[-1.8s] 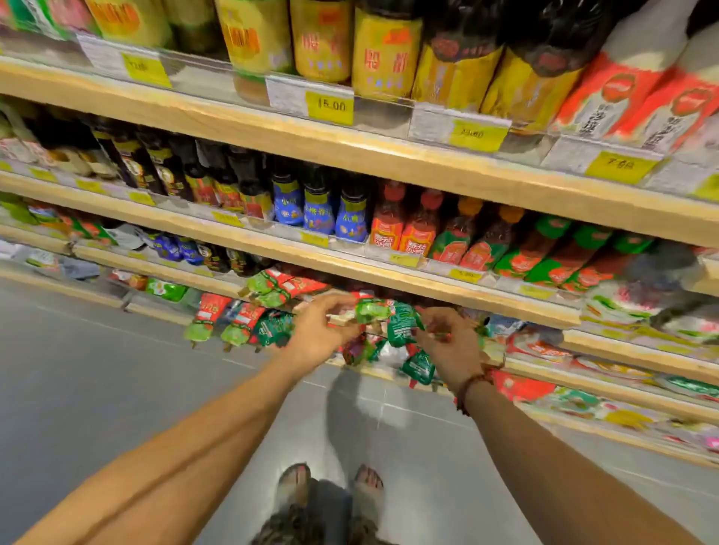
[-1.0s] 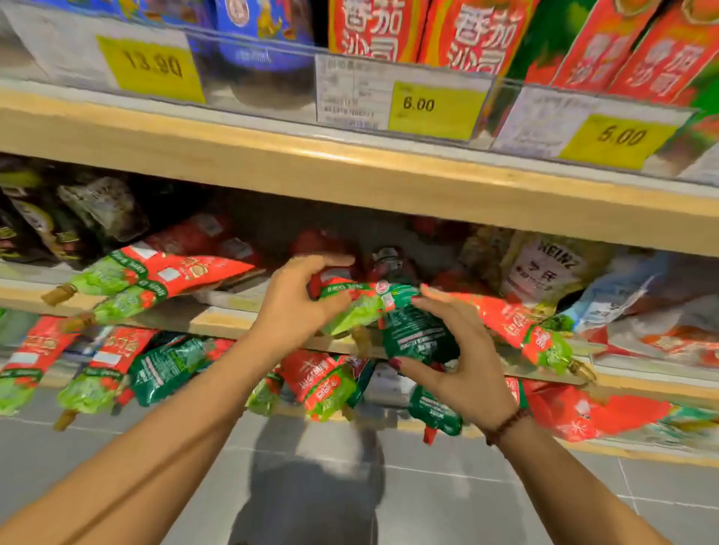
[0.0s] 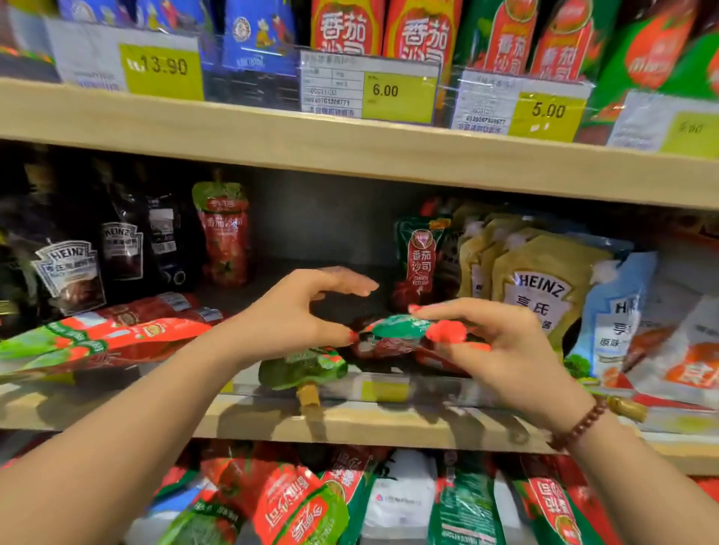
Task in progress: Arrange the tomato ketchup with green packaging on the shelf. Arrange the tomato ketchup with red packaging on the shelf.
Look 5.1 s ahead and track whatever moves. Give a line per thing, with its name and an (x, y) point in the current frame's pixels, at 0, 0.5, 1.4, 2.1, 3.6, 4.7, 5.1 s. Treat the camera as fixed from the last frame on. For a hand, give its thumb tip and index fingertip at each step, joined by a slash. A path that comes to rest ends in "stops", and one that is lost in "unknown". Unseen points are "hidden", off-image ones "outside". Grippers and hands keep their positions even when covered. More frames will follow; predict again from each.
dark green ketchup pouch with red cap: (404, 337) (380, 300) (408, 273) (431, 276) stops
red ketchup pouch with light green top: (595, 393) (595, 393) (595, 393) (595, 393) (441, 293) (388, 276) (357, 256)
left hand: (354, 336)/(381, 289) (379, 319)/(382, 284) (406, 302)/(402, 276) (416, 302)/(398, 280) (431, 325)/(423, 295) (373, 317)/(375, 278) (357, 294)/(347, 254)
right hand: (424, 336)/(414, 313) (386, 261)/(404, 243) (354, 383)/(362, 376) (359, 379)/(365, 373) (498, 290)/(570, 248) (402, 263)/(397, 254) (361, 347)/(376, 342)

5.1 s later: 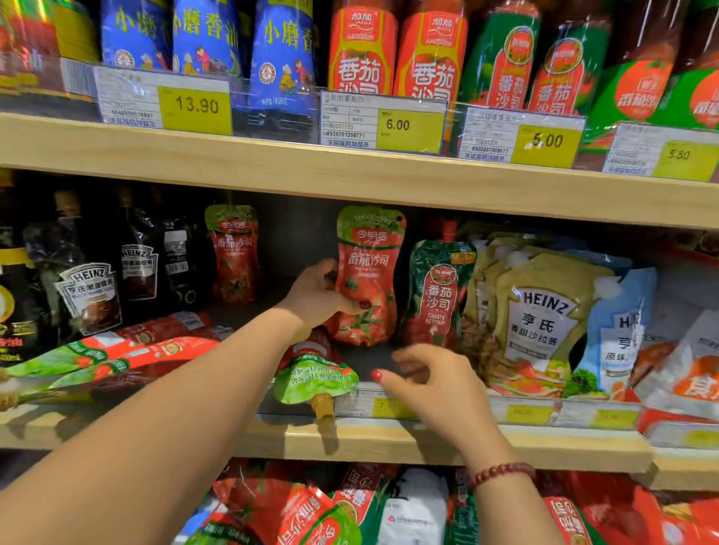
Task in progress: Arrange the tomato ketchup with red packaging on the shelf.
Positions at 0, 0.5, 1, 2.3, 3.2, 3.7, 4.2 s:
red ketchup pouch with light green top: (366, 275) (371, 288) (364, 290) (355, 285) stops
red ketchup pouch with light green top: (312, 369) (312, 369) (312, 369) (260, 328) (290, 311) (269, 259) (219, 253)
red ketchup pouch with light green top: (107, 343) (107, 343) (107, 343) (107, 343) (107, 343) (107, 343) (149, 330)
left hand: (367, 313)/(356, 274) (364, 323)/(367, 280) (355, 328)/(357, 296) (275, 280)/(280, 278) (284, 301)/(282, 294) (158, 308)/(166, 290) (147, 347)/(168, 322)
right hand: (373, 365)/(386, 360) (356, 391)/(375, 397) (360, 388)/(378, 401) (320, 329)/(303, 323) (292, 345)/(299, 313) (266, 286)/(280, 265) (223, 278)/(232, 255)

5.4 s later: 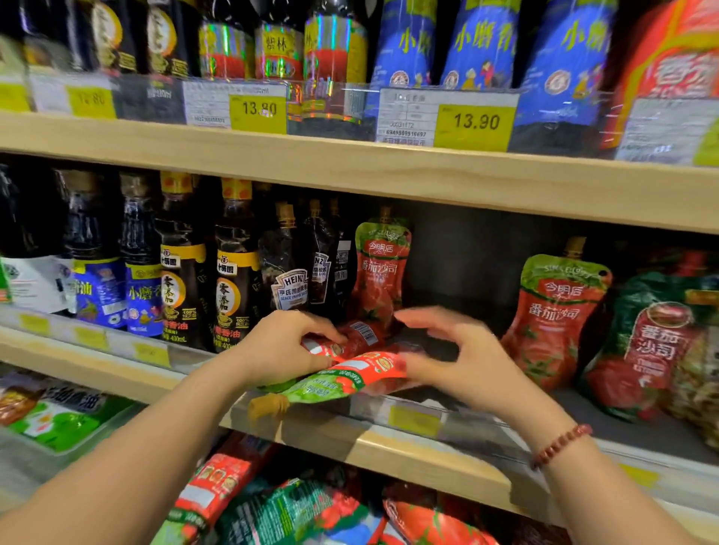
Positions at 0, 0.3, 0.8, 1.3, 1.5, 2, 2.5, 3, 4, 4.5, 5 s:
red ketchup pouch with light green top: (348, 378) (357, 379) (401, 342) (427, 330) (440, 329) (442, 313) (454, 302) (452, 291) (448, 283) stops
red ketchup pouch with light green top: (343, 342) (342, 344) (307, 360) (307, 360) (307, 360) (307, 360) (307, 360) (307, 360) (326, 356) (355, 365) (428, 337)
left hand: (333, 356)/(349, 338) (333, 354)/(350, 337) (364, 299)/(374, 289) (436, 353)/(421, 320) (437, 357)/(432, 328) (447, 345)/(412, 284) (440, 338)/(453, 249) (438, 328)/(452, 244) (317, 382)/(327, 338) (373, 333)/(385, 340) (371, 316)/(370, 298)
right hand: (389, 364)/(389, 320) (379, 390)/(377, 348) (422, 364)/(420, 343) (436, 349)/(429, 357) (444, 358)/(449, 346) (438, 410)/(447, 418) (430, 413)/(457, 431) (433, 409)/(456, 430) (376, 430)/(385, 393) (373, 392)/(404, 315) (427, 358)/(435, 338)

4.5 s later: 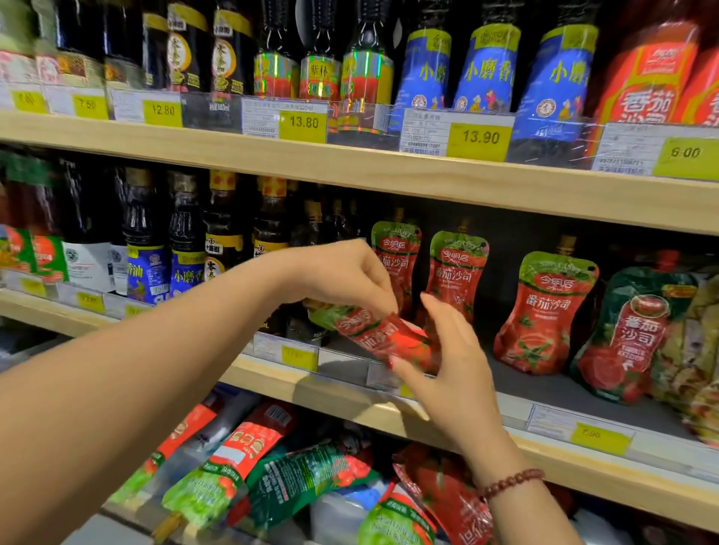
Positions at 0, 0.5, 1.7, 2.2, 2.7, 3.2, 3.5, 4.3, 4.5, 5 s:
red ketchup pouch with light green top: (376, 331) (435, 315) (373, 280) stops
red ketchup pouch with light green top: (444, 494) (444, 494) (444, 494) (444, 494) (444, 494) (440, 494) (443, 497) (464, 520) (490, 501) (474, 363)
left hand: (391, 308)/(400, 315) (390, 294)/(387, 282) (385, 361)/(357, 369) (385, 364)/(357, 370) (386, 362)/(360, 370) (386, 362)/(364, 369) (415, 363)/(395, 354) (454, 376)/(446, 361) (470, 443)/(481, 401) (463, 377)/(460, 359)
right hand: (389, 360)/(416, 297) (434, 335)/(441, 320) (369, 291)/(372, 285) (371, 294)/(380, 286) (425, 351)/(431, 337) (424, 515)/(421, 465) (430, 529)/(450, 456) outside/(449, 466) outside/(462, 438) (518, 383)/(469, 321)

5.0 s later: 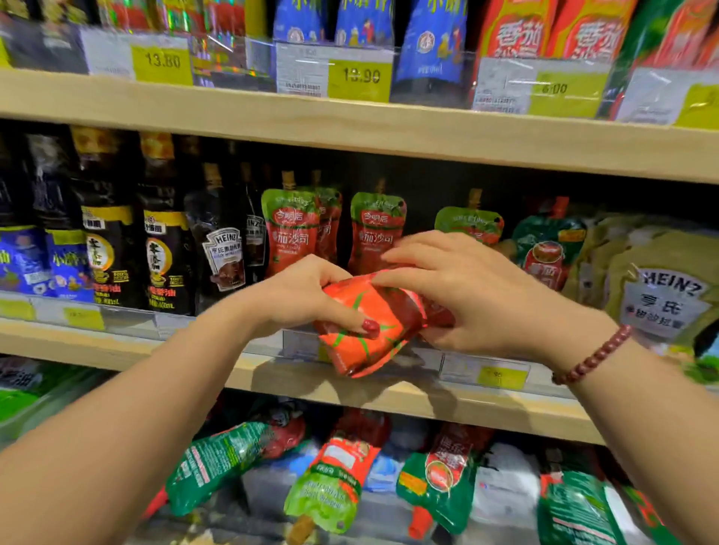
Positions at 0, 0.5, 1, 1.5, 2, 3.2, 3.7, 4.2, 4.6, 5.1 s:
red ketchup pouch with light green top: (470, 227) (470, 227) (470, 227) (470, 227) (470, 227) (465, 263) (463, 262) (412, 254) (312, 246) (273, 260)
red ketchup pouch with light green top: (376, 318) (390, 258) (384, 251) (370, 257) (367, 258) (366, 245) stops
left hand: (370, 334)/(368, 316) (381, 296)/(369, 277) (360, 313)/(339, 318) (361, 336)/(319, 338) (363, 338)/(321, 341) (466, 280)/(448, 259) (457, 284)/(449, 258) (395, 275)/(393, 255) (271, 323)/(258, 327) (268, 323)/(246, 334)
right hand: (420, 333)/(372, 277) (383, 269)/(386, 273) (372, 267)/(382, 253) (361, 274)/(369, 254) (370, 275)/(386, 261) (462, 344)/(496, 360) (473, 310)/(492, 276) (402, 290)/(422, 290) (303, 276)/(320, 261) (268, 290)/(287, 276)

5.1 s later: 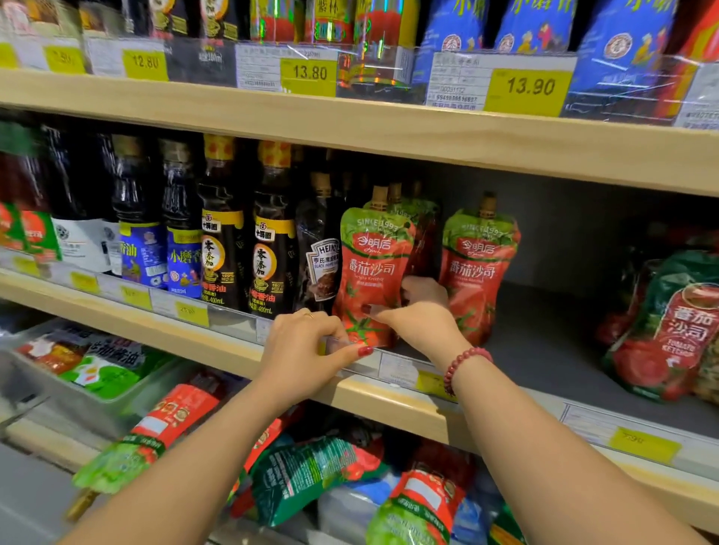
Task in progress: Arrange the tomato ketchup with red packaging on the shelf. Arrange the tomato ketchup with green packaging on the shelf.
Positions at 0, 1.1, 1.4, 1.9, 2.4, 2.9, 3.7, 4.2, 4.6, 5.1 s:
dark green ketchup pouch with red cap: (315, 469) (302, 464) (297, 465) (328, 426) (420, 373) (534, 344) (676, 322) outside outside outside
left hand: (368, 345)/(343, 353) (265, 475)/(271, 466) (264, 469)/(273, 469) (248, 426)/(264, 419) (407, 431)/(407, 377) (537, 374)/(529, 342) (701, 359)/(655, 304) outside/(709, 336) (691, 385)/(676, 346) (563, 393)/(543, 389)
right hand: (362, 306)/(379, 292) (288, 519)/(303, 430) (313, 482)/(299, 440) (336, 438)/(322, 417) (431, 344)/(421, 347) (640, 316)/(598, 335) (607, 416)/(629, 425) (613, 417)/(632, 425) (616, 419)/(637, 427) outside/(562, 528)

